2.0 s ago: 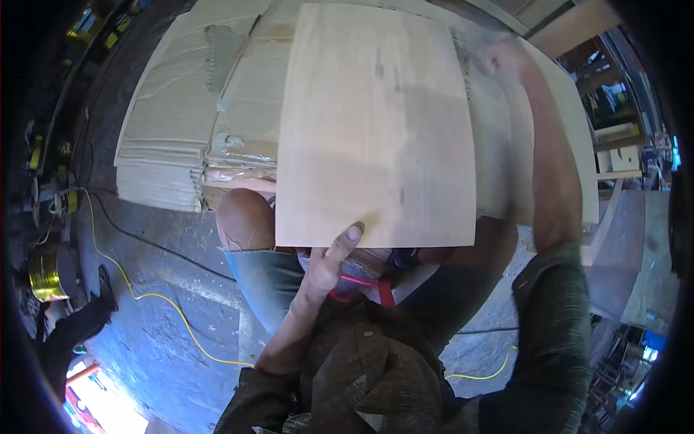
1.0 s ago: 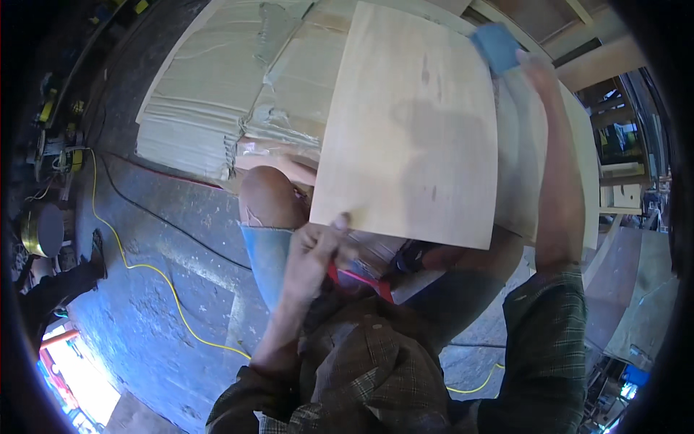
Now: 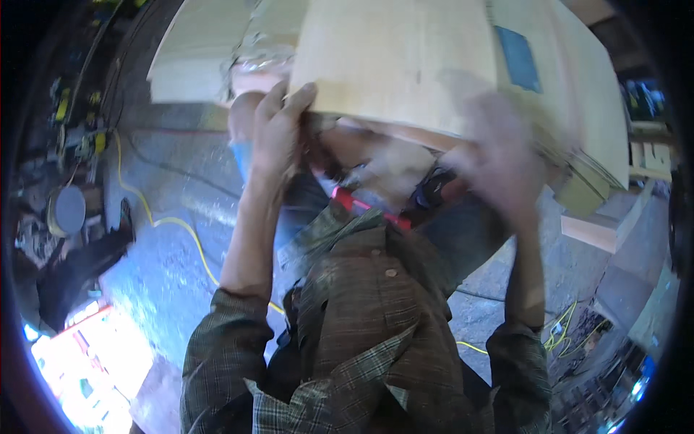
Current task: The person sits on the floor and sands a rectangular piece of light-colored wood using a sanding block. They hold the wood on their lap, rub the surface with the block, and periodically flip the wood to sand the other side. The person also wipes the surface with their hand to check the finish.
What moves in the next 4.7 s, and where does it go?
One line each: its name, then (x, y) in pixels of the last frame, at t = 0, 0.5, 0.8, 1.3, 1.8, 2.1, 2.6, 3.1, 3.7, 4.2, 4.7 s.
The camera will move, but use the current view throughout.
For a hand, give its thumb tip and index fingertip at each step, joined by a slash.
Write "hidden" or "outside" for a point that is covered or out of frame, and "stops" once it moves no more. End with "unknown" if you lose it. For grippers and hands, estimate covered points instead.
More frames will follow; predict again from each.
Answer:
light rectangular wooden board: (396, 60) (529, 36) (529, 18) (529, 11) outside (524, 3) (506, 1) hidden outside (312, 3) outside
left hand: (308, 85)/(311, 79) (524, 106)/(545, 3) (496, 130)/(487, 49) (537, 121)/(539, 19) (571, 89)/outside unknown
right hand: (465, 143)/(485, 98) (424, 128)/(460, 93) (446, 137)/(473, 110) (447, 136)/(467, 116) (430, 131)/(443, 114) (429, 133)/(434, 127) (424, 140)/(439, 115) (476, 126)/(489, 110) (477, 75)/(431, 58) (483, 59)/(419, 35) (501, 55)/(496, 50)

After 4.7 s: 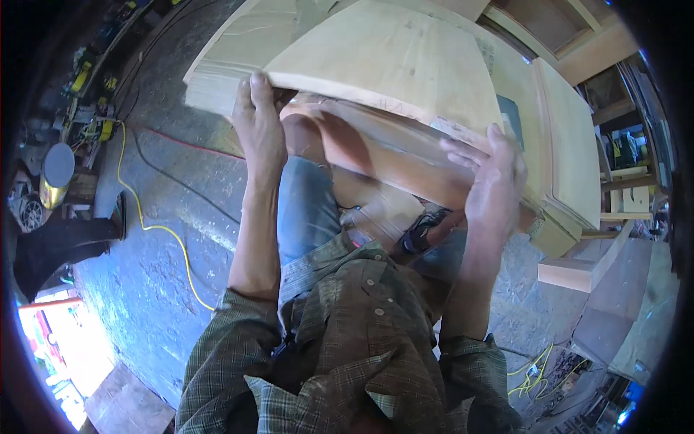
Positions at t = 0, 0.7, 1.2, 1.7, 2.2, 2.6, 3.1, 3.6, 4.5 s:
light rectangular wooden board: (390, 65) (489, 45) (379, 21) (388, 27) (394, 39) (429, 100) (428, 148) (427, 158) (483, 1)
left hand: (256, 78)/(272, 72) (423, 124)/(414, 71) (260, 85)/(249, 61) (248, 90)/(236, 63) (273, 94)/(263, 67) (360, 174)/(371, 129) (404, 211)/(410, 163) (342, 121)/(324, 129) (364, 11)/(358, 14)
right hand: (493, 125)/(490, 118) (425, 110)/(486, 48) (437, 30)/outside (472, 37)/(476, 4) (540, 46)/(521, 34) (546, 79)/(529, 60) (500, 183)/(490, 167) (484, 205)/(471, 191) (558, 98)/(541, 81)

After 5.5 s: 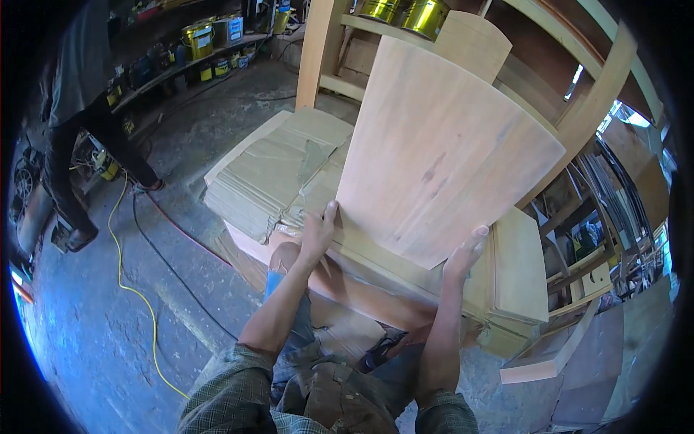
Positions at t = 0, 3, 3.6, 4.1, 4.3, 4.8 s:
light rectangular wooden board: (439, 157) (509, 272) (503, 332) (506, 377) (497, 354) (526, 287)
left hand: (336, 196)/(337, 202) (426, 248)/(427, 246) (470, 298)/(476, 287) (488, 390)/(516, 359) (499, 341)/(504, 325) (513, 288)/(515, 281)
right hand: (486, 227)/(478, 217) (612, 266)/(610, 253) (526, 409)/(523, 395) (468, 401)/(465, 386) (471, 402)/(468, 386) (511, 355)/(509, 336)

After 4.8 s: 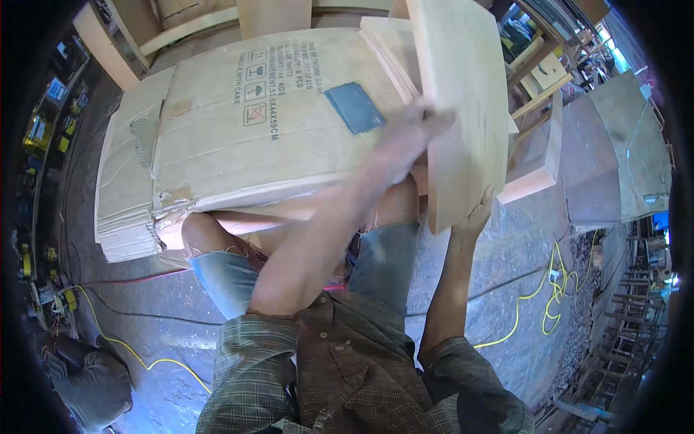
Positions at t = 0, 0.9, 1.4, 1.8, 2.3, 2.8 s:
light rectangular wooden board: (464, 103) (441, 84) (449, 92) (454, 101) (448, 87) (456, 79)
left hand: (445, 113)/(444, 101) (411, 86)/(387, 70) (408, 72)/(386, 63) (419, 80)/(393, 70) (413, 80)/(391, 68) (401, 74)/(389, 58)
right hand: (492, 188)/(478, 166) (511, 126)/(512, 130) (514, 117)/(513, 113) (515, 118)/(513, 116) (521, 122)/(510, 118) (545, 131)/(536, 126)

